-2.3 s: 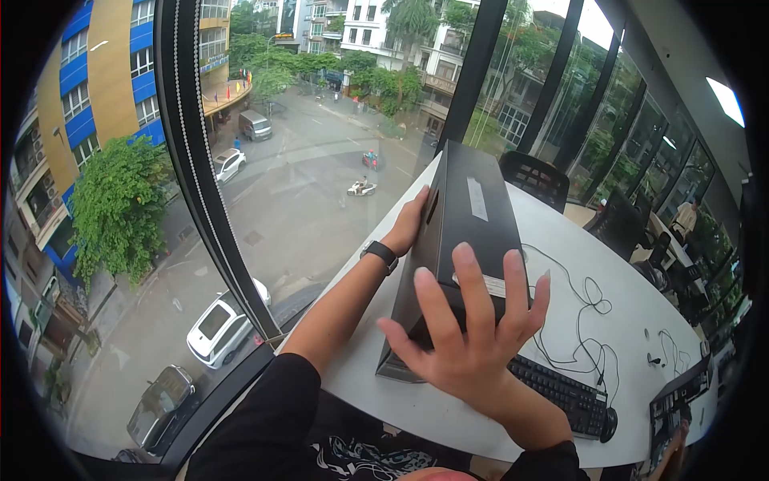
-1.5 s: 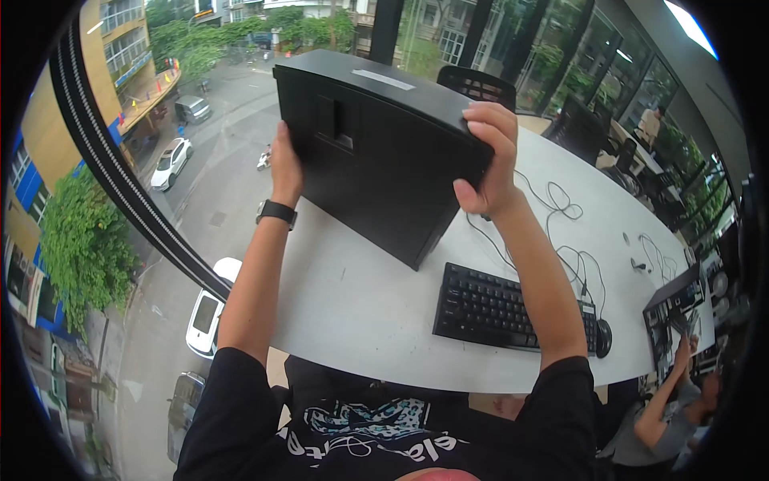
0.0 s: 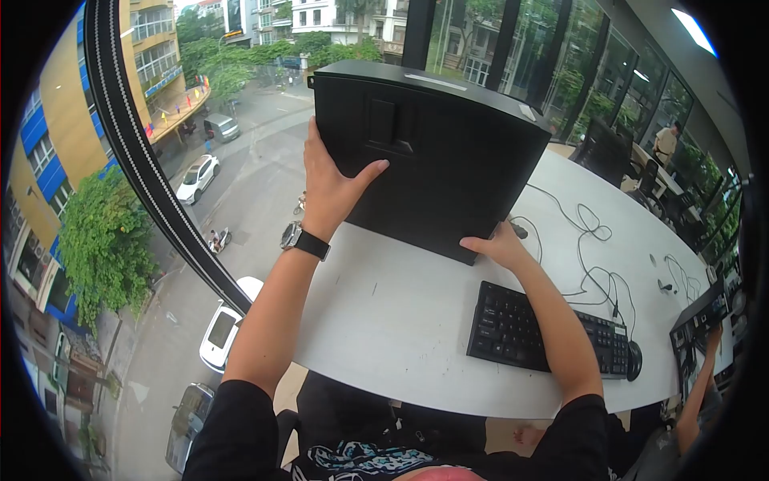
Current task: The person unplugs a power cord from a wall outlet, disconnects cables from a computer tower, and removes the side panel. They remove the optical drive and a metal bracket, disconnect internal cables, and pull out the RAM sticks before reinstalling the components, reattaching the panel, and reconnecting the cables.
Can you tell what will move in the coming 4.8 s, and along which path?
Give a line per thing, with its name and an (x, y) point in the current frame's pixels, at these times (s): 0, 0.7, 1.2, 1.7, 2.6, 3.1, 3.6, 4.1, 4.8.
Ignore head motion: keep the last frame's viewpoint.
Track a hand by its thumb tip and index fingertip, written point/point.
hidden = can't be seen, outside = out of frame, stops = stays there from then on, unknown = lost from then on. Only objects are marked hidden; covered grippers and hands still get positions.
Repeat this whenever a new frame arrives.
computer side panel: (423, 166) (417, 169) (417, 167) (370, 217) (369, 307) (368, 307) (368, 307) (375, 311) (375, 311)
left hand: (384, 166)/(312, 118) (381, 166)/(310, 120) (392, 131)/(312, 77) (353, 204)/(256, 133) (338, 371)/(333, 310) (338, 378)/(331, 312) (344, 375)/(333, 314) (389, 219)/(377, 195) (396, 203)/(374, 197)
right hand: (461, 244)/(478, 199) (463, 243)/(485, 189) (464, 242)/(488, 188) (493, 224)/(492, 185) (489, 220)/(491, 186) (492, 220)/(491, 187) (493, 220)/(491, 186) (488, 223)/(492, 185) (485, 223)/(492, 185)

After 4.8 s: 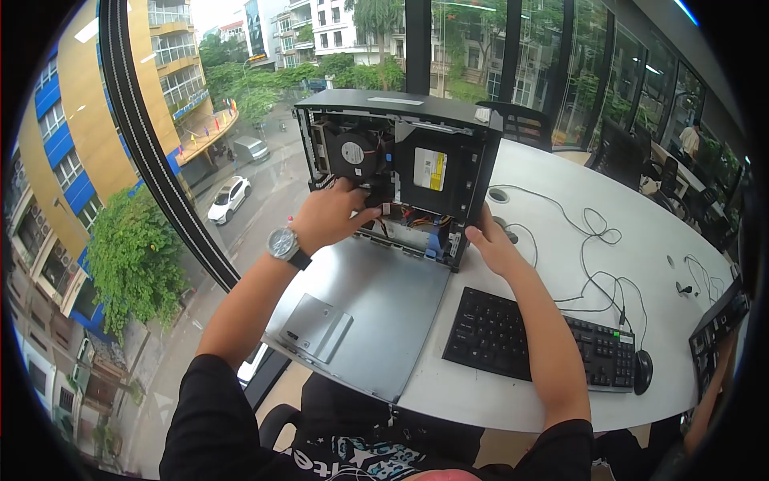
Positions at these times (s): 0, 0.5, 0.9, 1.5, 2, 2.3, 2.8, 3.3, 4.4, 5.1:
black optical drive with yellow label: (437, 172) (437, 172) (437, 172) (433, 169) (423, 169) (413, 188) (392, 277) (399, 286) stops
left hand: (374, 214)/(357, 210) (377, 211)/(369, 190) (418, 177)/(381, 160) (411, 175)/(378, 170) (396, 175)/(368, 166) (385, 194)/(378, 171) (368, 250)/(359, 241) (378, 263)/(371, 264) (392, 289)/(354, 284) (426, 227)/(423, 211)

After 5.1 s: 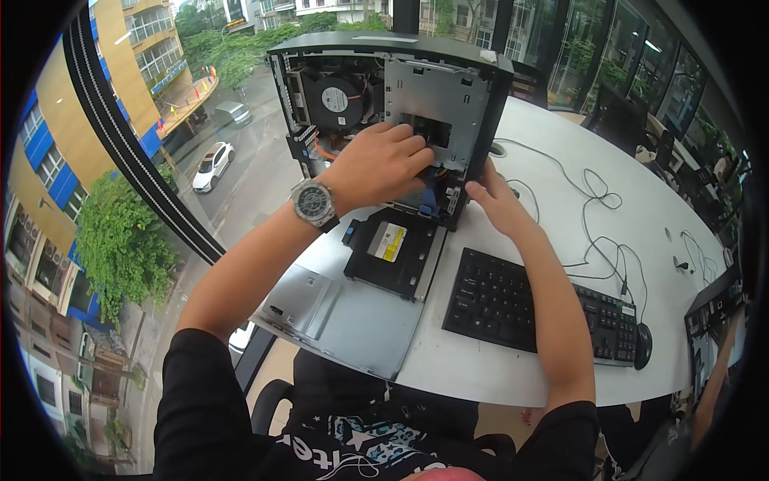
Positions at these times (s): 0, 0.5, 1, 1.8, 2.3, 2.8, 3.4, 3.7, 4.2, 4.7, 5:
metal drive bracket with blue handle: (433, 111) (429, 113) (427, 129) (396, 265) (394, 250) (403, 251) stops
left hand: (422, 181)/(418, 163) (415, 171)/(409, 167) (412, 186)/(410, 182) (356, 326)/(343, 324) (365, 298)/(364, 288) (375, 291)/(379, 284) (390, 262)/(370, 229) (399, 6)/(387, 0) (406, 65)/(389, 41) (385, 78)/(377, 47) (386, 78)/(376, 48)
right hand: (464, 184)/(473, 148) (462, 184)/(473, 147) (460, 185)/(473, 147) (461, 183)/(474, 150) (462, 184)/(472, 149) (462, 183)/(472, 150) (462, 185)/(473, 146) (464, 186)/(474, 148) (434, 60)/(421, 22) (435, 60)/(437, 42) (440, 59)/(441, 42)

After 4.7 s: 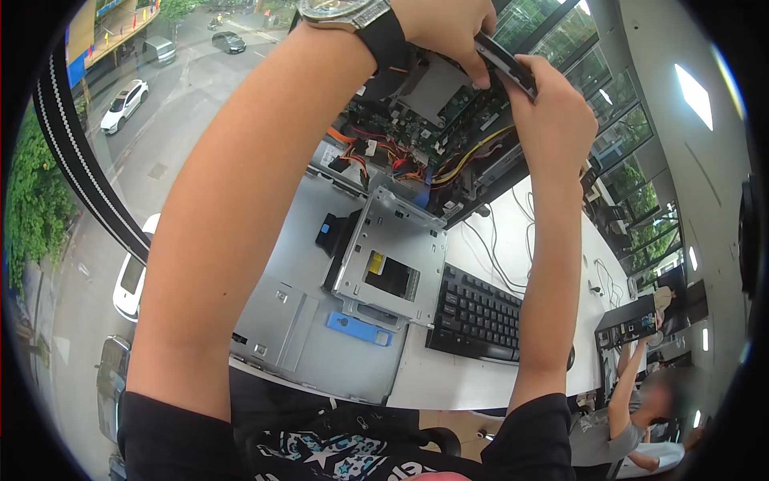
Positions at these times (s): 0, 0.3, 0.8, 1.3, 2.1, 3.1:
right hand: (513, 78)/(523, 63) (514, 80)/(524, 64) (522, 80)/(527, 67) (521, 84)/(533, 67) (414, 195)/(429, 183) (426, 184)/(434, 182)

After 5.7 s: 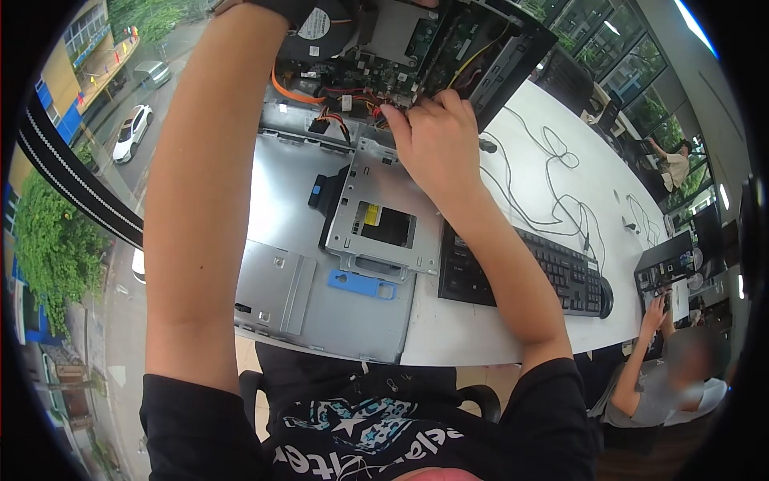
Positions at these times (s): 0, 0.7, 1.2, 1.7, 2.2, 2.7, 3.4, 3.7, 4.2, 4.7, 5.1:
RAM stick: (445, 54) (462, 105) (390, 189) stops
left hand: (425, 0)/outside outside (418, 3)/outside (421, 3)/outside outside/(442, 468) (373, 452)/(385, 418) (378, 447)/(391, 419) unknown
right hand: (392, 114)/(412, 120) (444, 185)/(460, 190) (450, 207)/(461, 201) (450, 230)/(474, 217) (434, 425)/(436, 416) (439, 439)/(418, 417) (414, 402)/(409, 390) (419, 403)/(415, 391) (427, 408)/(424, 395) (430, 410)/(429, 397) (429, 411)/(430, 400)

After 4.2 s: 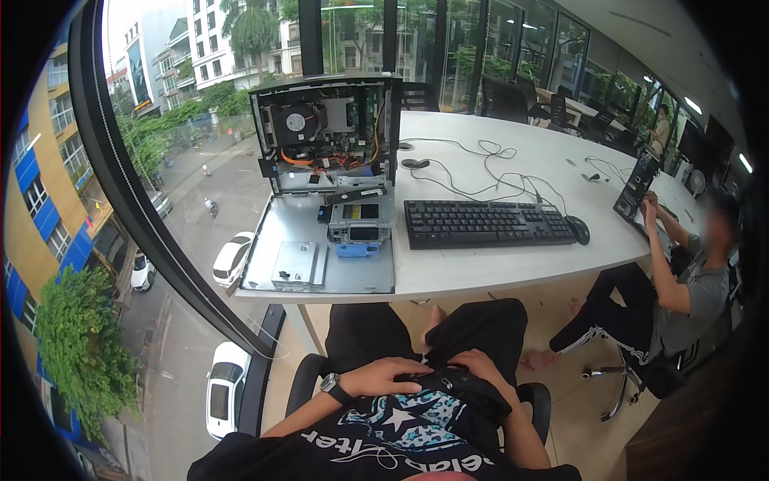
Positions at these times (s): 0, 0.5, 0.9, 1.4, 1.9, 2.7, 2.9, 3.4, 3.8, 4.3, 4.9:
RAM stick: (356, 194) (356, 194) (356, 194) (356, 194) (356, 194) (356, 194) (356, 194) (356, 194) (356, 194) (355, 200) (361, 114)
right hand: (454, 373)/(448, 363) (458, 374)/(453, 363) (456, 373)/(455, 364) (457, 373)/(455, 364) (457, 373)/(455, 365) (457, 373)/(455, 364) (454, 372)/(454, 363) (447, 313)/(438, 306) (374, 197)/(378, 188) (369, 210)/(369, 204) (360, 115)/(369, 120)

